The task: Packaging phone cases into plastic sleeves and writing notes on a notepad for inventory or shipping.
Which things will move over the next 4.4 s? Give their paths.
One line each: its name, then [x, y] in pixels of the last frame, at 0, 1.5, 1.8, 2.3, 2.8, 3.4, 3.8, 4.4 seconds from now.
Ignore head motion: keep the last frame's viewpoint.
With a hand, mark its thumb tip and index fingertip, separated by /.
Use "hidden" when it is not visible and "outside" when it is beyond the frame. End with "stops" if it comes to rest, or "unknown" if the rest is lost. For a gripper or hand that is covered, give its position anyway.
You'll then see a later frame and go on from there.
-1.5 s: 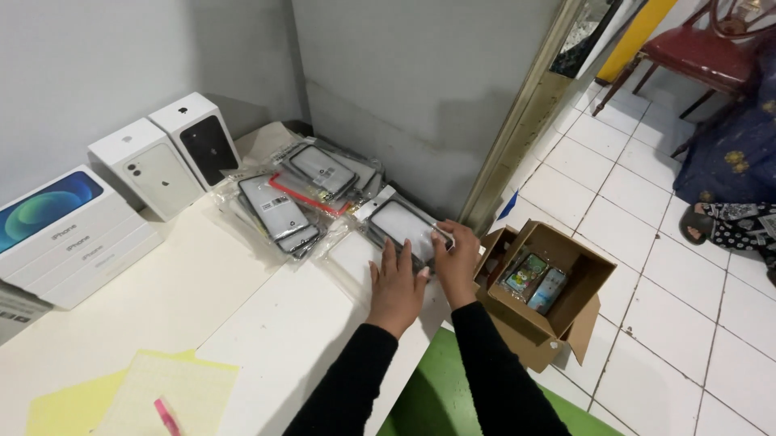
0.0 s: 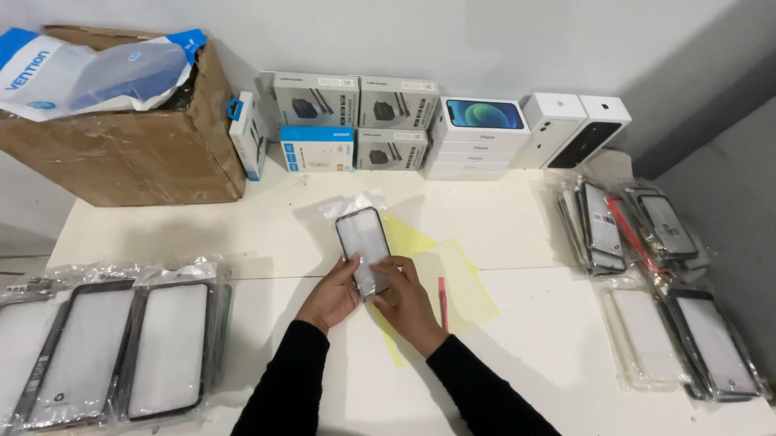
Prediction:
black phone case: [365, 251] [364, 234] [359, 234] [367, 237] [352, 298] [401, 223] [368, 240] [364, 267]
clear plastic sleeve: [363, 245] [359, 228] [354, 229] [363, 232] [328, 223] [372, 245] stops
white foam insert: [365, 249] [348, 231] [346, 234] [351, 239] [323, 291] [389, 226] [350, 241] [340, 269]
left hand: [360, 254]/[367, 249] [362, 232]/[368, 223] [351, 225]/[355, 217] [361, 232]/[363, 217] [324, 218]/[314, 198] [342, 216]/[341, 200] [353, 224]/[365, 208] [338, 237]/[390, 248]
right hand: [372, 298]/[373, 268] [372, 282]/[373, 287] [368, 283]/[374, 281] [375, 276]/[376, 276] [394, 314]/[392, 321] [417, 256]/[429, 262] [382, 277]/[387, 283] [374, 276]/[402, 235]

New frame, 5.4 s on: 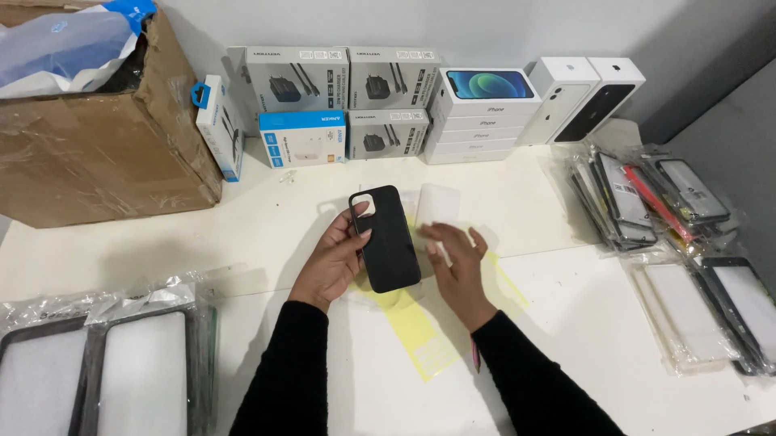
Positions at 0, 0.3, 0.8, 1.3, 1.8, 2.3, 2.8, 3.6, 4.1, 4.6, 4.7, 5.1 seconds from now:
black phone case: [386, 239] [389, 240] [439, 210] [432, 213] [391, 235] [390, 248] [390, 246] [372, 233] stops
clear plastic sleeve: [382, 248] [382, 248] [385, 233] [357, 206] [378, 211] [403, 211] [339, 217] [332, 217] [355, 215] [349, 241] stops
pink pen: [474, 349] [474, 349] [474, 349] [474, 349] [474, 349] [474, 349] [474, 349] [474, 349] [474, 349] [474, 349] [455, 311] [436, 316]
left hand: [366, 233]/[366, 206] [374, 239]/[371, 204] [375, 247]/[359, 211] [346, 214]/[315, 195] [366, 224]/[361, 191] [387, 238]/[384, 206] [330, 216]/[322, 195] [342, 236]/[305, 187] [355, 242]/[339, 185] [341, 231]/[301, 175] [348, 224]/[321, 179] [389, 257]/[355, 202]
right hand: [429, 242]/[421, 226] [402, 267]/[411, 242] [441, 232]/[450, 228] [436, 237]/[456, 218] [423, 248]/[397, 235] [425, 256]/[414, 248] [388, 286]/[413, 251] [382, 297]/[380, 265] [394, 280]/[399, 255] [475, 308]/[455, 302] [471, 329]/[452, 320] [466, 325]/[452, 319]

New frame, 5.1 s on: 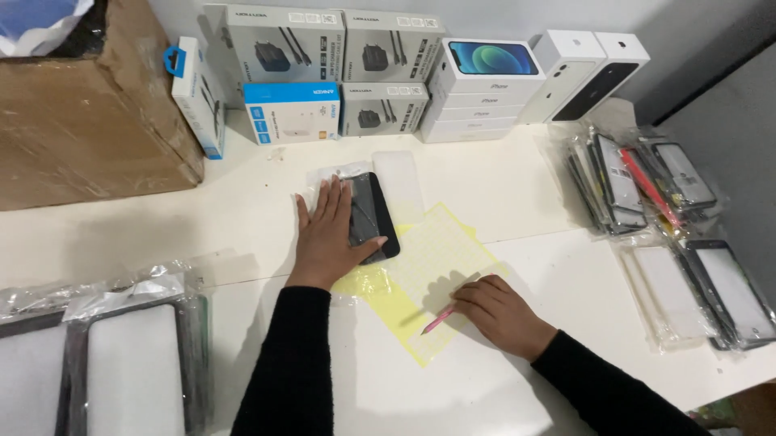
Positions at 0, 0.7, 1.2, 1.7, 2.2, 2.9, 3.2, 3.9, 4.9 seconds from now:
pink pen: [446, 312] [463, 250] [452, 290] [443, 297] [440, 296] [441, 291] [443, 288] [428, 291] [430, 288]
left hand: [387, 242]/[350, 183] [387, 236]/[349, 184] [397, 257]/[349, 185] stops
right hand: [464, 312]/[449, 305] [458, 234]/[443, 233] [416, 308]/[440, 315] [415, 313]/[442, 325] [417, 312]/[441, 324] [412, 309]/[438, 318] [413, 319]/[432, 319] [418, 310]/[447, 322] [425, 305]/[451, 321]

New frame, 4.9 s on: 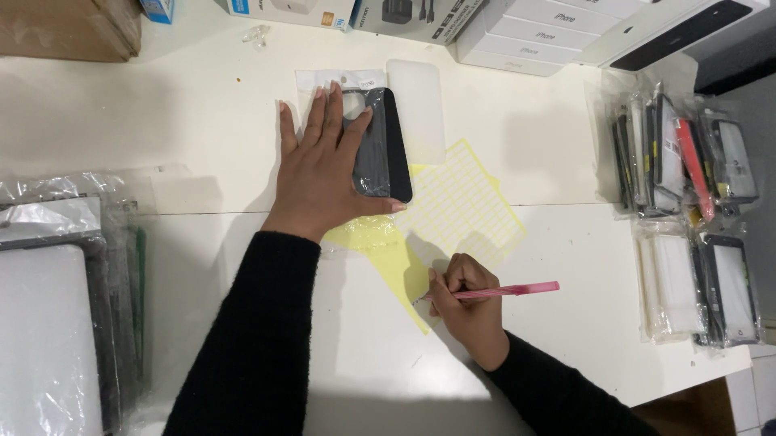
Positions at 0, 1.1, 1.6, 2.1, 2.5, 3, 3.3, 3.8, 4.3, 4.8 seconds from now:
black phone case: [375, 147] [375, 147] [375, 147] [378, 150] [382, 132] [368, 174] [393, 176] [407, 182] stops
clear plastic sleeve: [348, 162] [348, 162] [290, 166] [187, 176] stops
pink pen: [490, 292] [476, 244] [554, 345] stops
small white label sticker: hidden [419, 296] [420, 298] [424, 298] [425, 299] [425, 300] [426, 301] [444, 220] [401, 165] [397, 161]
left hand: [403, 206]/[367, 107] [411, 212]/[365, 108] [324, 153]/[317, 108] [411, 175]/[355, 119] [391, 173]/[334, 105] [384, 215]/[358, 198] [399, 220]/[383, 179] [401, 204]/[402, 181] [408, 208]/[412, 184] [409, 208]/[411, 184]
right hand: [432, 273]/[461, 298] [462, 252]/[480, 221] [424, 316]/[426, 298] [424, 317]/[427, 301] [428, 318]/[430, 301] [429, 317]/[432, 304] [430, 314]/[433, 305] [455, 232]/[463, 227] [414, 166]/[418, 169] [413, 162]/[416, 165]

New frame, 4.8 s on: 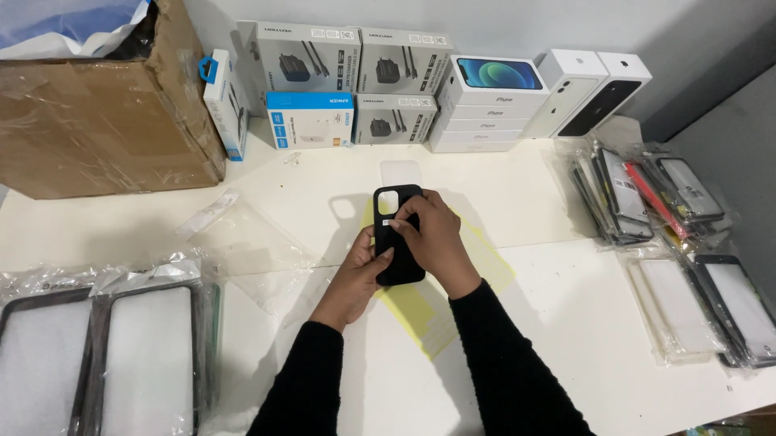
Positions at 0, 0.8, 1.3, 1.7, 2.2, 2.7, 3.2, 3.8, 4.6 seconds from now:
black phone case: [399, 235] [398, 236] [397, 235] [398, 235] [396, 227] [343, 226] [347, 227] [347, 229] [336, 231]
white foam insert: [400, 179] [400, 179] [400, 179] [400, 179] [400, 179] [400, 179] [407, 188] [403, 175] [343, 232]
left hand: [394, 249]/[395, 232] [395, 251]/[394, 233] [391, 249]/[392, 230] [393, 248]/[395, 228] [386, 243]/[373, 212] [346, 223]/[358, 207] [324, 219]/[365, 210] [320, 221]/[364, 213] [296, 224]/[368, 212]
right hand: [397, 220]/[400, 221] [392, 224]/[400, 225] [394, 211]/[422, 184] [391, 216]/[425, 181] [396, 212]/[404, 196] [395, 219]/[391, 203] [412, 218]/[411, 209] [443, 191]/[470, 168] [372, 270]/[360, 276]

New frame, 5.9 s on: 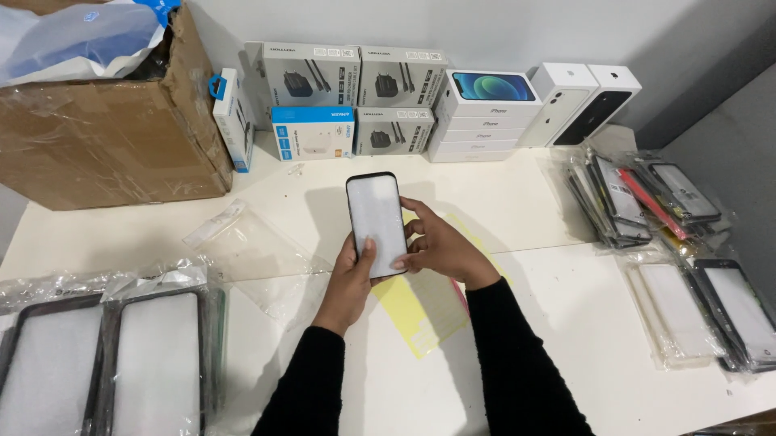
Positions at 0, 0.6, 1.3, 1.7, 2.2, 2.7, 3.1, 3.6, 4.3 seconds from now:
black phone case: [377, 225] [418, 249] [416, 213] [506, 231] [489, 231] [440, 250] [418, 254] [447, 231] [426, 253]
clear plastic sleeve: [257, 259] [257, 259] [257, 259] [257, 258] [323, 271] [368, 229] [364, 224] [336, 214] [338, 217]
white foam insert: [377, 226] [421, 248] [413, 220] [522, 244] [510, 245] hidden hidden hidden hidden
small white label sticker: hidden hidden hidden hidden hidden hidden [410, 265] [426, 233] [405, 260]
left hand: [371, 238]/[373, 220] [416, 290]/[414, 247] [398, 257]/[370, 215] [289, 265]/[283, 247] [324, 290]/[297, 254] [357, 245]/[313, 218] [357, 236]/[351, 215] [343, 224]/[329, 206] [342, 221]/[326, 202]
right hand: [396, 269]/[398, 202] [415, 202]/[428, 200] [416, 226]/[421, 220] [478, 244]/[504, 244] [476, 248]/[489, 242] [446, 261]/[463, 252] [449, 253]/[459, 230] [476, 243]/[489, 235] [453, 260]/[474, 252]

